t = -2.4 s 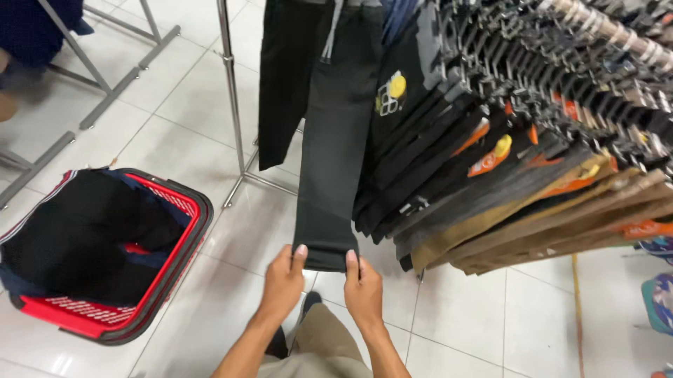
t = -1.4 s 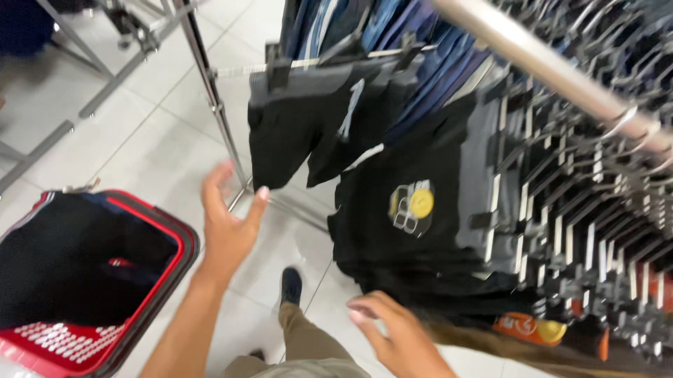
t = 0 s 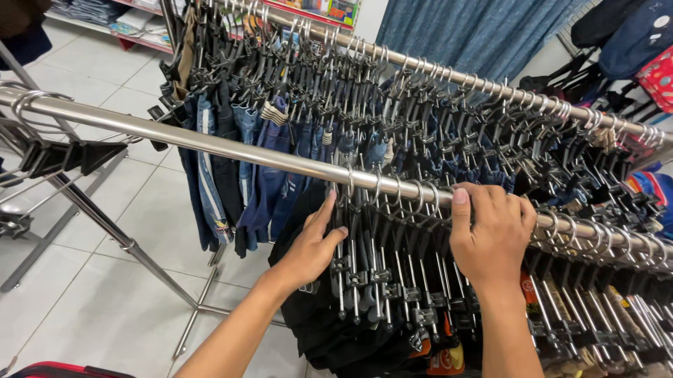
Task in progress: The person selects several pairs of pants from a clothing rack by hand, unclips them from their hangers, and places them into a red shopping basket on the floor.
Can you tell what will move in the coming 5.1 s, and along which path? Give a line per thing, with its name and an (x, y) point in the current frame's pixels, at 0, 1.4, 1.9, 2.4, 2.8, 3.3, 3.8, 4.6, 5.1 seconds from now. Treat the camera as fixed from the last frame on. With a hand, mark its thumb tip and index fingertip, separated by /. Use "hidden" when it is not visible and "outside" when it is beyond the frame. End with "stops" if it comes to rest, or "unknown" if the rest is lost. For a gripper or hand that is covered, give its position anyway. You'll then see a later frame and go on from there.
black pants with grey waistband: (305, 247) hidden hidden hidden hidden hidden (319, 303) stops

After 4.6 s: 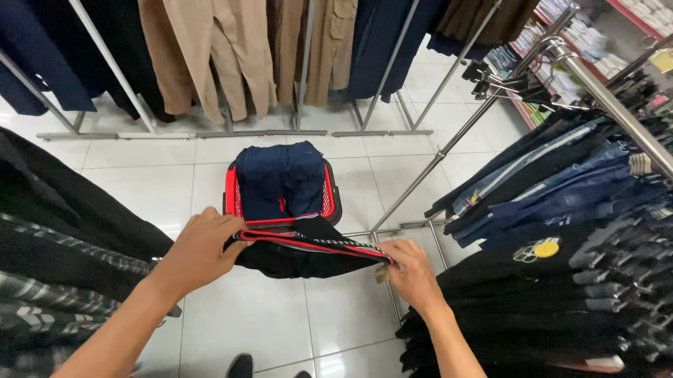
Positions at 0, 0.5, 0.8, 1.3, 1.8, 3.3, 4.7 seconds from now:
black cartoon-print pants with red striped waistband: (307, 255) (337, 286) (333, 304) (346, 313) (337, 324) (302, 316) (314, 289)
left hand: (244, 246)/(247, 236) (291, 279)/(286, 286) (328, 312)/(336, 296) (307, 283)/(325, 283) (345, 299)/(385, 295) (265, 275)/(284, 266) (271, 237)/(280, 236)
right hand: (385, 261)/(372, 250) (377, 293)/(373, 285) (347, 310)/(343, 313) (374, 320)/(378, 298) (381, 320)/(365, 298) (364, 322)/(361, 327) (383, 292)/(376, 291)

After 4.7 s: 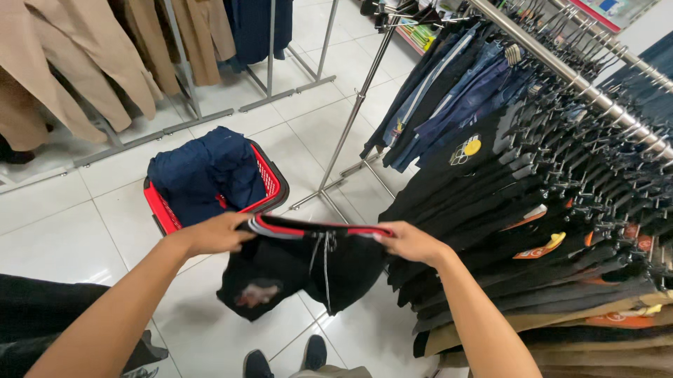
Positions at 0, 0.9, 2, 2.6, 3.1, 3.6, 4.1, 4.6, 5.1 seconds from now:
black cartoon-print pants with red striped waistband: (307, 265) (303, 219) (368, 92) (368, 88) (359, 88) (311, 145) (254, 240) (246, 259) (253, 272)
metal clip hanger with black clips: hidden hidden (439, 8) (450, 23) outside (342, 102) (301, 191) (302, 214) (304, 237)
left hand: (254, 236)/(261, 232) (267, 195)/(260, 187) (369, 76)/(366, 84) (372, 70)/(370, 78) (366, 69)/(364, 78) (317, 129)/(319, 137) (273, 208)/(280, 217) (268, 226)/(270, 234) (275, 254)/(265, 256)
right hand: (378, 237)/(371, 240) (369, 198)/(357, 202) (396, 29)/(395, 11) (404, 31)/(404, 19) (412, 7)/outside (343, 105)/(337, 92) (296, 192)/(291, 181) (286, 221)/(282, 213) (277, 248)/(269, 231)

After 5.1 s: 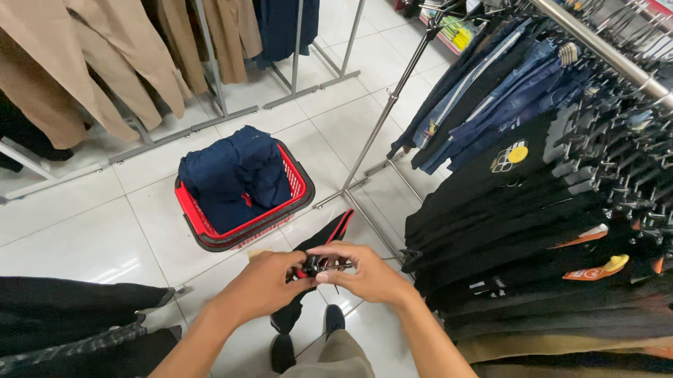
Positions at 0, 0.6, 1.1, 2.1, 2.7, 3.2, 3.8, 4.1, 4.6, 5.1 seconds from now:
black cartoon-print pants with red striped waistband: (294, 299) (290, 314) (288, 302) (309, 305) (294, 309) (294, 277) (305, 272) (318, 272) (317, 274) (299, 283)
metal clip hanger with black clips: (347, 262) (356, 285) (364, 268) (359, 263) (342, 304) (288, 236) (306, 237) (329, 240) (339, 233) (302, 243)
left hand: (318, 280)/(307, 282) (305, 279)/(296, 288) (299, 267)/(302, 272) (317, 273)/(315, 267) (295, 287)/(299, 297) (229, 249)/(241, 244) (258, 258)/(263, 245) (278, 256)/(284, 250) (269, 255)/(277, 251) (233, 268)/(241, 254)
right hand: (320, 275)/(310, 254) (349, 273)/(352, 293) (363, 264)/(365, 275) (358, 259)/(356, 271) (364, 268)/(358, 234) (357, 260)/(353, 248) (361, 244)/(362, 244) (381, 234)/(371, 238) (394, 235)/(381, 231) (372, 250)/(360, 251)

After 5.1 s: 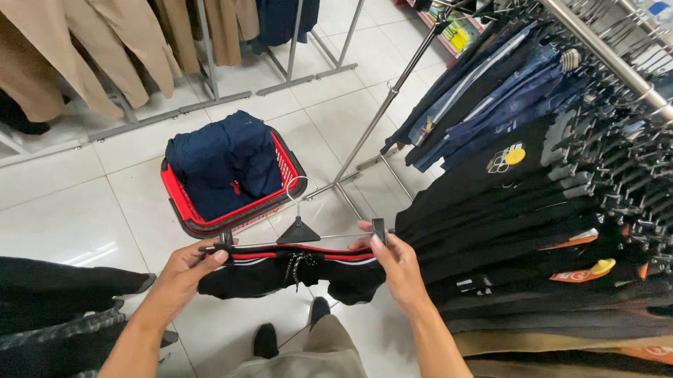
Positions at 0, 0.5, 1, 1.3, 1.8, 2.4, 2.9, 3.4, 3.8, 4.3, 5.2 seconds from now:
black cartoon-print pants with red striped waistband: (294, 273) (321, 284) (338, 289) (328, 289) (350, 283) (336, 275) (338, 281) (324, 297) (324, 271) (383, 206) (484, 53)
metal clip hanger with black clips: (299, 232) (302, 239) (302, 239) (297, 240) (295, 241) (312, 230) (353, 242) (362, 265) (367, 244) (425, 182) (496, 16)
left hand: (224, 254)/(233, 241) (344, 244)/(348, 221) (362, 247)/(363, 222) (355, 245)/(358, 222) (360, 248)/(368, 231) (360, 236)/(365, 209) (292, 257)/(296, 250) (309, 257)/(302, 253) (305, 241)/(302, 241) (380, 171)/(382, 164) (479, 12)/(468, 12)
right hand: (372, 242)/(358, 242) (356, 247)/(348, 253) (392, 253)/(383, 250) (381, 262)/(377, 256) (379, 252)/(381, 244) (387, 253)/(388, 242) (411, 276)/(414, 255) (385, 298)/(381, 282) (373, 255)/(377, 243) (444, 181)/(444, 170) unknown

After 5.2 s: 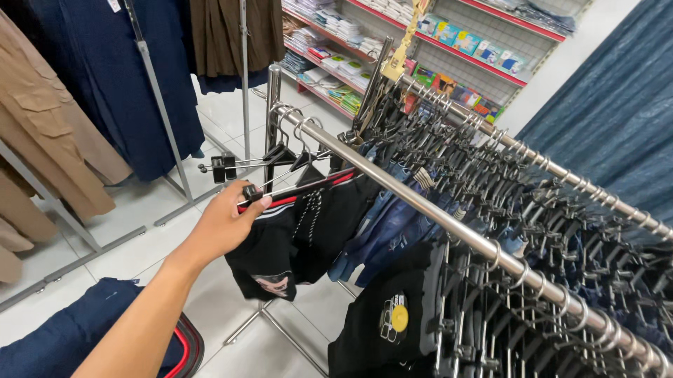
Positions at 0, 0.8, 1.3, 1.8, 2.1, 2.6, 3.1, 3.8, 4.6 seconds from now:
black cartoon-print pants with red striped waistband: (294, 242) (279, 249) (267, 275) (241, 288) (232, 305) (231, 313) (211, 324) (221, 335) (217, 351)
metal clip hanger with black clips: (310, 176) (312, 190) stops
left hand: (266, 201)/(259, 196) (230, 280)/(225, 292) (225, 321)/(228, 335) (170, 334)/(164, 359) outside outside outside outside outside

